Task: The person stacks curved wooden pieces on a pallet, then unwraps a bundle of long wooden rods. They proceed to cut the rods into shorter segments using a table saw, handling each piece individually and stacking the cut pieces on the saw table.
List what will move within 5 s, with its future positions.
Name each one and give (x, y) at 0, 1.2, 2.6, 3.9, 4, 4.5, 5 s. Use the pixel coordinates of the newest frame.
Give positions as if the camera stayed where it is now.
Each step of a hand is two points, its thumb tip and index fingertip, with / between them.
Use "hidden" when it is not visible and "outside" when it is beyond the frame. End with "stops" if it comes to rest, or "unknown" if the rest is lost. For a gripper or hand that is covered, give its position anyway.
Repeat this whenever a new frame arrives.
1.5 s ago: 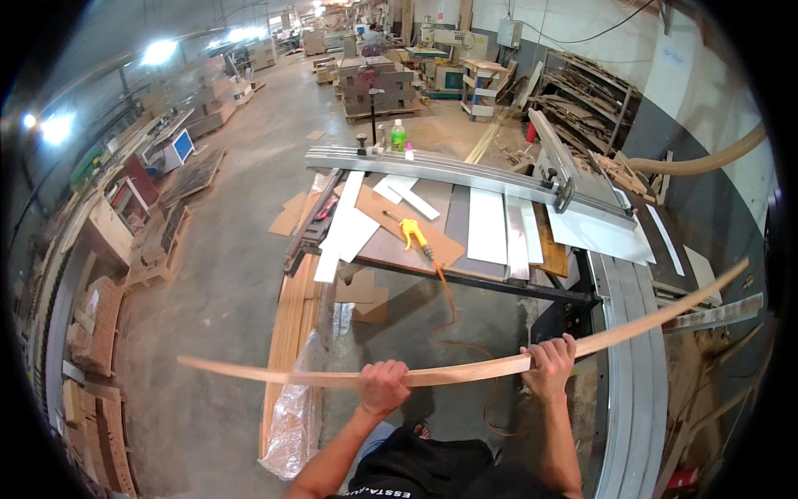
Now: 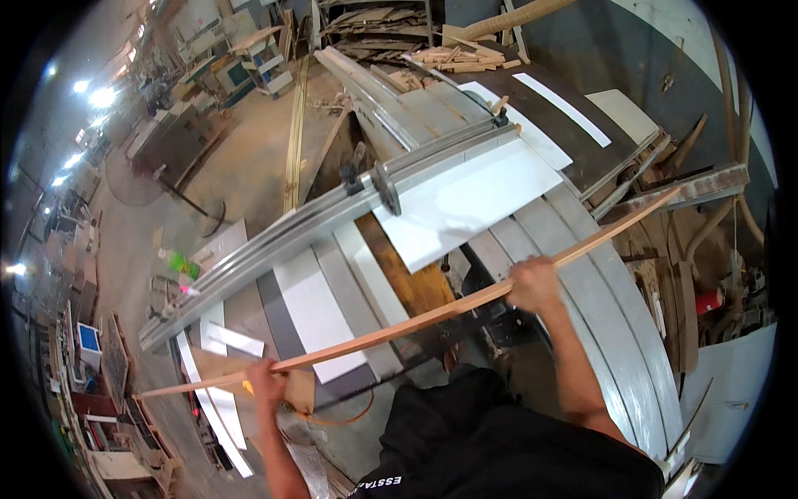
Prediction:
long wooden rod: (399, 329) (386, 246) (406, 201) (415, 191) stops
metal flip stop: (385, 190) (371, 183) (361, 154) stops
left hand: (289, 374)/(278, 364) (374, 164)/(357, 161) (403, 209)/(392, 180) (413, 198)/(394, 176) stops
right hand: (513, 287)/(517, 282) (476, 201)/(472, 195) (490, 158)/(497, 162) (486, 155)/(493, 159) stops

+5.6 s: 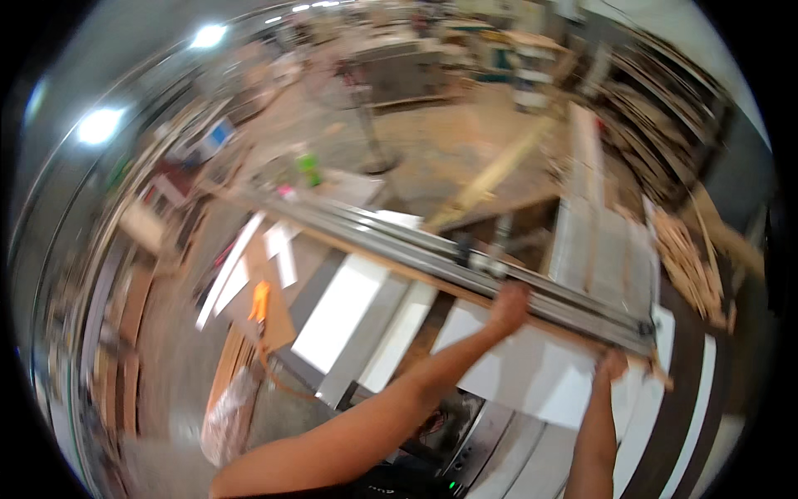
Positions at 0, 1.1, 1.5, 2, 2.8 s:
long wooden rod: (474, 299) (431, 286) (419, 284) (372, 329) (350, 334)
sliding saw table with metal fence: (461, 264) (461, 278) (458, 278) (447, 282) (447, 282)
left hand: (521, 303)/(523, 291) (525, 311)/(528, 290) (524, 318)/(530, 292) (437, 402)/(433, 380) (354, 326)/(361, 335)
right hand: (615, 348)/(613, 348) (622, 350)/(618, 363) (622, 347)/(622, 358) (628, 355)/(628, 365) (625, 462)/(627, 467)

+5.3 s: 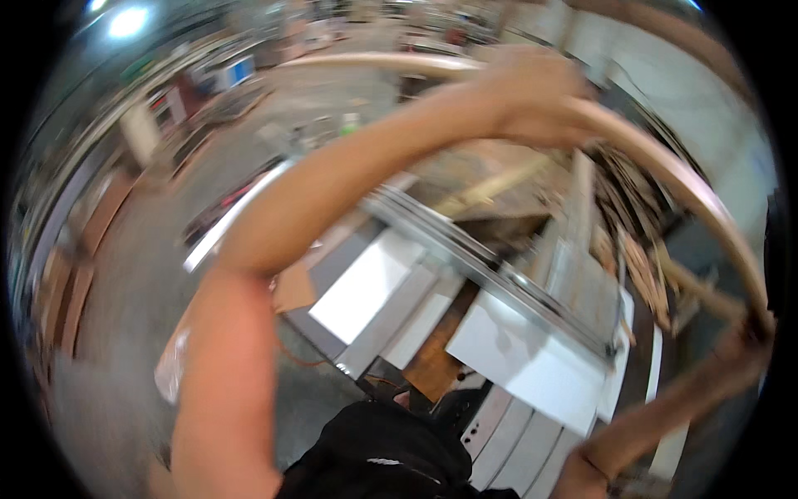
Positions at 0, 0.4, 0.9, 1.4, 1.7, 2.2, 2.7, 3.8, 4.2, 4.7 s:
long wooden rod: (611, 125) (529, 356) (504, 408) (594, 421) (605, 413) (608, 388) (616, 382) (607, 371) (612, 377) (613, 375)
metal flip stop: (530, 259) (530, 259) (530, 259) (530, 259) (528, 250) (500, 280) (510, 288) stops
left hand: (574, 142)/(552, 111) (277, 228)/(267, 223) (371, 341)/(364, 333) (518, 393)/(526, 376) (530, 258)/(523, 232) (487, 308)/(485, 302) (508, 344)/(514, 315) (540, 342)/(554, 319) stops

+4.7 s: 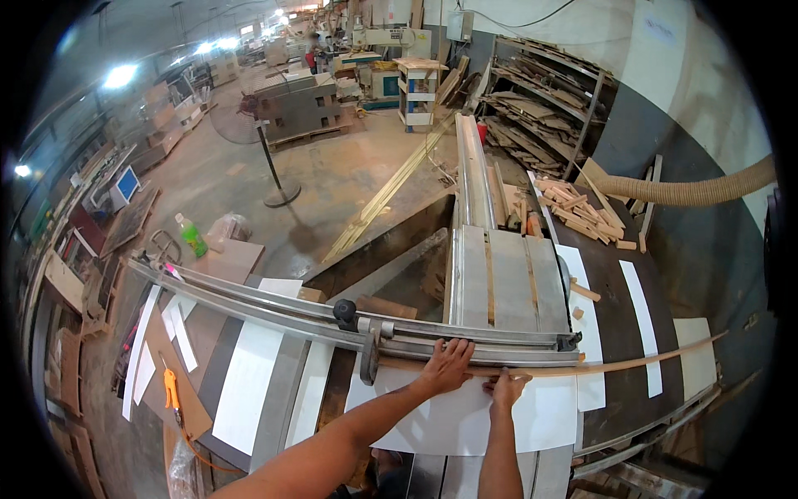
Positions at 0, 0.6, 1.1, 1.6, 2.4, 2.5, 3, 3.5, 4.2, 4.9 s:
sliding saw table with metal fence: (343, 331) (343, 331) (343, 331) (343, 331) (388, 335) (386, 336) (345, 329) (340, 329) (391, 334) (390, 336)
small wooden block: (577, 313) (577, 313) (577, 313) (577, 313) (577, 313) (577, 313) (577, 313) (690, 287) hidden hidden
left hand: (471, 378)/(472, 345) (474, 377)/(474, 347) (498, 379)/(503, 345) (518, 373)/(524, 345) stops
right hand: (509, 371)/(532, 375) (538, 371)/(545, 373) (531, 375)/(547, 372) (524, 371)/(544, 378) (608, 374)/(613, 363) (606, 373)/(610, 365) (598, 354)/(603, 341) (629, 331)/(644, 324) (615, 371)/(617, 363) (614, 370)/(617, 361)

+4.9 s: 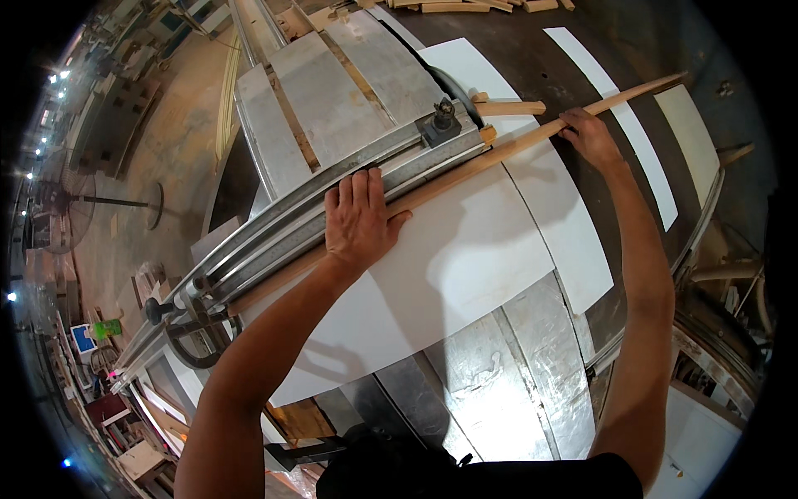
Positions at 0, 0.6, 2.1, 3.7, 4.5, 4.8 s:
long wooden rod: (517, 145) (516, 146) (627, 148) (490, 199) (494, 175) (483, 172)
short wooden rod segment: hidden hidden (369, 217) (424, 301) (432, 323) (432, 323)
left hand: (407, 214)/(376, 169) (407, 214)/(376, 170) (407, 208)/(376, 164) (414, 358)/(419, 331) (333, 267)/(298, 228) (317, 269)/(299, 228)
right hand: (566, 132)/(564, 117) (567, 133)/(565, 117) (600, 206)/(600, 175) (369, 286)/(377, 253) (589, 146)/(587, 125) (573, 138)/(572, 123)

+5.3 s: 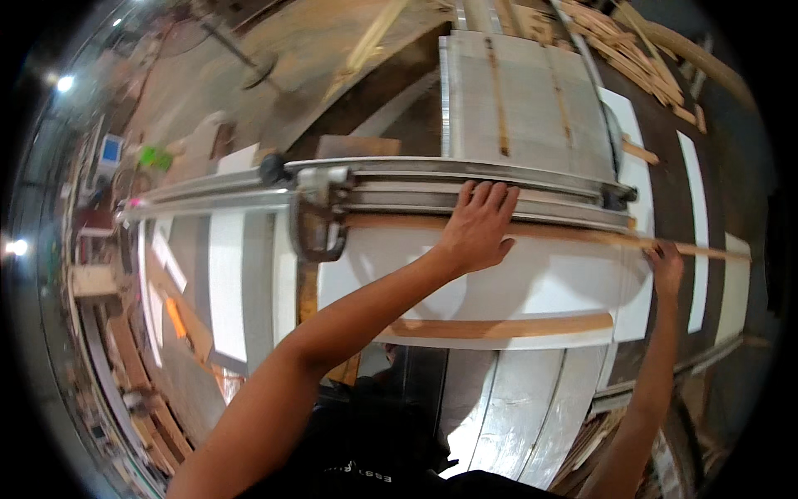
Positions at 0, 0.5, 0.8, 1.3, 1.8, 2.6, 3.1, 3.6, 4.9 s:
long wooden rod: (605, 237) (623, 238) (623, 236) (622, 235) (623, 234) (622, 233) (691, 251) (691, 279) (610, 262)
short wooden rod segment: hidden hidden hidden hidden hidden hidden (510, 226) (510, 224) (484, 327)
sliding saw table with metal fence: (272, 193) (286, 193) (295, 192) (302, 196) (305, 196) (311, 194) (277, 194) (278, 193) (285, 192)
left hand: (506, 239)/(514, 189) (577, 243)/(581, 197) (574, 242)/(579, 196) (573, 239)/(579, 195) (573, 236)/(578, 194) (572, 238)/(578, 194) (571, 238)/(578, 195) (573, 236)/(581, 192) (474, 354)/(494, 324)
right hand: (653, 251)/(659, 243) (650, 250)/(660, 240) (660, 248)/(670, 240) (661, 247)/(670, 237) (660, 247)/(669, 236) (659, 245)/(669, 235) (661, 255)/(673, 242) (655, 303)/(669, 280) (492, 269)/(520, 251)

